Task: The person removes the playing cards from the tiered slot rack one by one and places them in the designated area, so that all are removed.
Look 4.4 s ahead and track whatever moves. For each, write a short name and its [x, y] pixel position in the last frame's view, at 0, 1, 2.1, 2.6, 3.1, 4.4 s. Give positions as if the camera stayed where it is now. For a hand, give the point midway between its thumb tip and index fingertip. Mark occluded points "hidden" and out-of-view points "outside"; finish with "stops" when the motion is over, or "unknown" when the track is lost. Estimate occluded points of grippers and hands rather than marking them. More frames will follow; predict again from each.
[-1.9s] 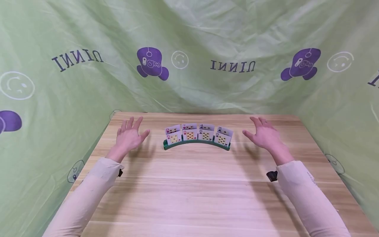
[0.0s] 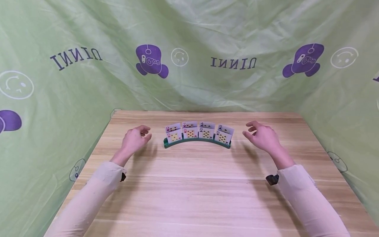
left hand: [149, 132] [153, 137] [160, 141] [161, 143] stops
right hand: [247, 129] [246, 132] [240, 136] [237, 138] [234, 138] [232, 139]

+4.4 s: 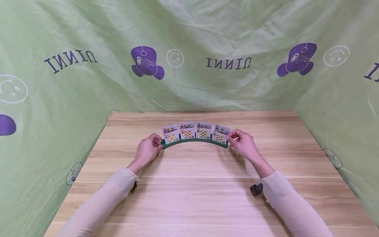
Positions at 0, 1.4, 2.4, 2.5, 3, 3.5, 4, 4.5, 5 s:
eight of spades playing card: [219, 138] [222, 139] [230, 142] [230, 143] [235, 144] [238, 144] [238, 141] [238, 138] [237, 137]
right hand: [228, 138] [232, 136] [240, 138] [241, 138] [245, 137] [248, 136] [248, 133] [247, 130] [245, 129]

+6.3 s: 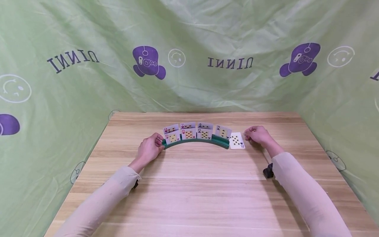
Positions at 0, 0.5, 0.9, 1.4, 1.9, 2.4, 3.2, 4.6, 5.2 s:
three of clubs playing card: [223, 132] [223, 132] [223, 132] [223, 132] [223, 132] [223, 132] [223, 132] [228, 129] [232, 131]
right hand: [247, 133] [245, 133] [244, 130] [243, 130] [240, 131] [237, 131] [232, 131] [237, 126] [241, 124]

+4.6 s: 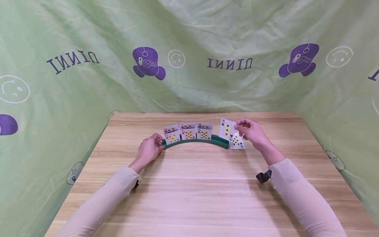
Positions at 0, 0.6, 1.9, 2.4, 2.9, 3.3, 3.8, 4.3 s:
three of clubs playing card: [227, 130] [231, 132] [244, 132] [247, 134] [250, 136] [248, 138] stops
right hand: [236, 126] [240, 124] [251, 124] [254, 124] [256, 126] [255, 129] [258, 131] [258, 133]

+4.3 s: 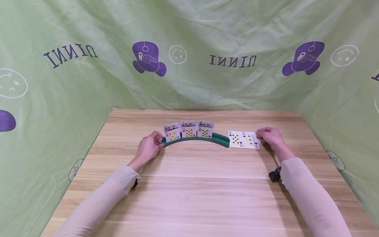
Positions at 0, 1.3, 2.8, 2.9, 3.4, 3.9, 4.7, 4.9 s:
right hand: [259, 132] [245, 128] [226, 132] [224, 132] [219, 132] [215, 131] stops

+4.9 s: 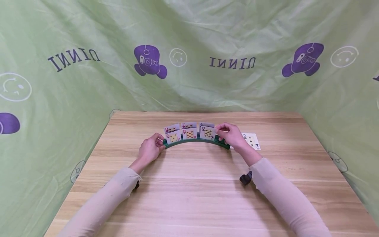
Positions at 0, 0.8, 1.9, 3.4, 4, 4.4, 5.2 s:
eight of clubs playing card: [208, 134] [215, 140] [231, 136] [257, 135] [264, 137] [266, 140] [266, 142]
right hand: [216, 130] [221, 130] [238, 126] [264, 125] [269, 127] [273, 130] [275, 132]

